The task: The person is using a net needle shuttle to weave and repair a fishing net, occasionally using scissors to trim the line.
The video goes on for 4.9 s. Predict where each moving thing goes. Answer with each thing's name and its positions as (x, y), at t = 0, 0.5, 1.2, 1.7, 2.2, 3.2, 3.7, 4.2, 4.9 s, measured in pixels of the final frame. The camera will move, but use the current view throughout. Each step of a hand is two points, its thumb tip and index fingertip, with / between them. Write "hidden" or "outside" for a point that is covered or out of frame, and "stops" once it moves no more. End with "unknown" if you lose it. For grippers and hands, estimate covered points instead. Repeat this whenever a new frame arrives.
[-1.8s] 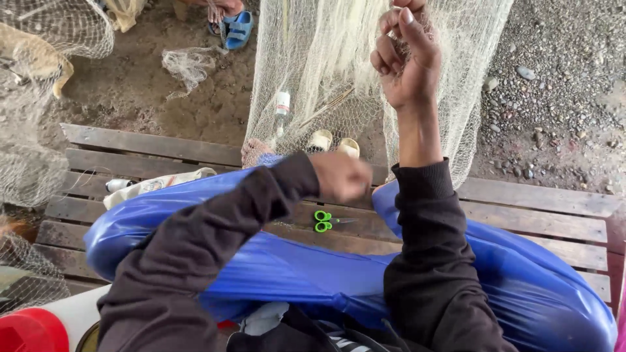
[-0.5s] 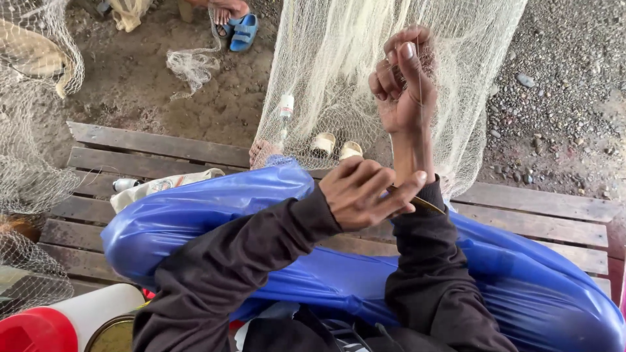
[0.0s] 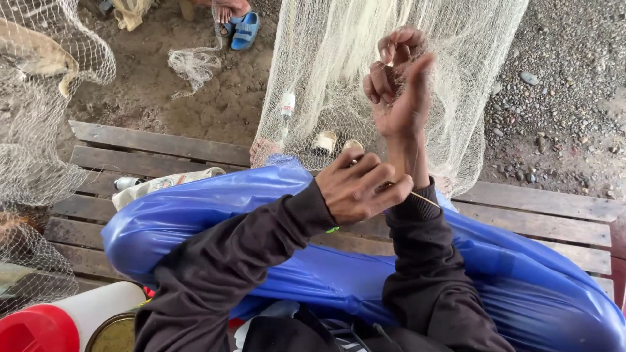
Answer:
net needle shuttle: (395, 185) (353, 37) (365, 34) (372, 25) (375, 33) (438, 84) (384, 188) (329, 132) (373, 169)
white fishing net: (377, 90) (389, 84) (384, 83) (395, 83) (387, 85) (374, 80) (374, 85) (366, 88) (361, 91)
left hand: (388, 176)/(404, 177) (369, 35)/(346, 49) (382, 35)/(366, 41) (387, 27)/(374, 28) (390, 34)/(378, 39) (441, 102)/(456, 92) (403, 194)/(423, 210) (355, 128)/(358, 126) (402, 171)/(405, 146)
right hand: (425, 60)/(393, 46) (447, 50)/(401, 51) (453, 51)/(399, 48) (458, 52)/(404, 49) (467, 58)/(401, 58) (455, 49)/(422, 27) (400, 50)/(396, 44) (390, 56)/(392, 50) (394, 62)/(400, 54)

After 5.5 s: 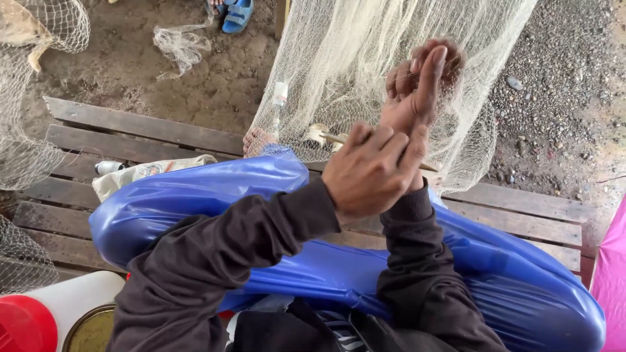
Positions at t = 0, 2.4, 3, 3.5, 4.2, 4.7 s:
net needle shuttle: (378, 153) hidden (457, 125) (435, 88) (402, 33) hidden
white fishing net: (377, 83) (418, 87) (407, 77) (415, 89) (406, 85) (414, 90)
right hand: (437, 58)/(428, 52) (438, 39)/(418, 54) (418, 39)/(402, 25) (419, 42)/(410, 10) (385, 56)/(396, 36) (418, 47)/(396, 62)

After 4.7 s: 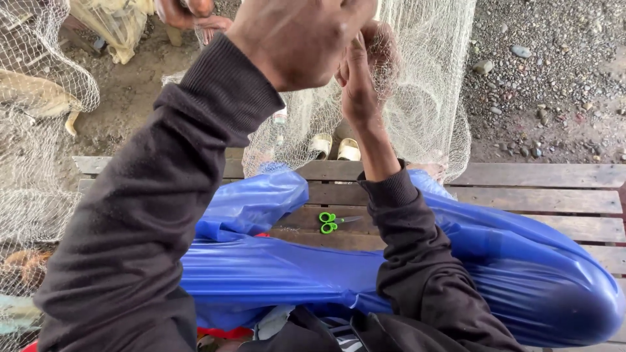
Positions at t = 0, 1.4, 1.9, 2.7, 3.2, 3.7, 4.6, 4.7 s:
net needle shuttle: hidden (311, 137) (309, 162) hidden hidden hidden (306, 38) (295, 46)
white fishing net: (362, 88) (333, 92) (327, 94) (333, 92) (335, 90) (340, 89) (348, 89) (349, 89)
left hand: (356, 30)/(359, 28) (314, 133)/(320, 128) (338, 150)/(339, 137) (307, 99)/(303, 53) (314, 46)/(319, 35) unknown
right hand: (352, 48)/(340, 66) (341, 53)/(335, 53) (340, 73)/(335, 75) (358, 53)/(336, 52) (370, 57)/(349, 62) (371, 56)/(342, 64) (372, 55)/(348, 47) (362, 60)/(347, 42)

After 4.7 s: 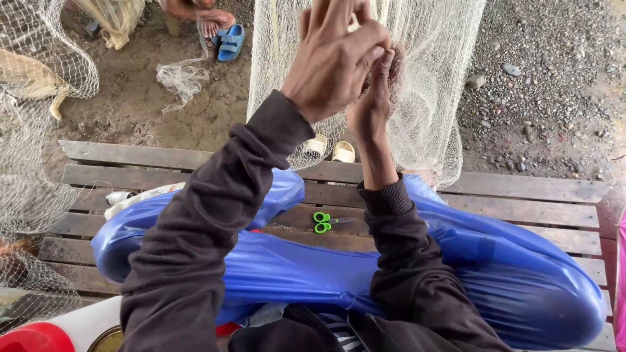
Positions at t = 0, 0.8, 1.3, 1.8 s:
net needle shuttle: (317, 41) (219, 104) (275, 131) (336, 161)
left hand: (384, 44)/(377, 49) (334, 86)/(311, 68) (318, 108)/(304, 131) (345, 154)/(335, 170)
right hand: (378, 61)/(363, 42) (364, 56)/(357, 55) (349, 63)/(338, 61) (349, 63)/(336, 58)

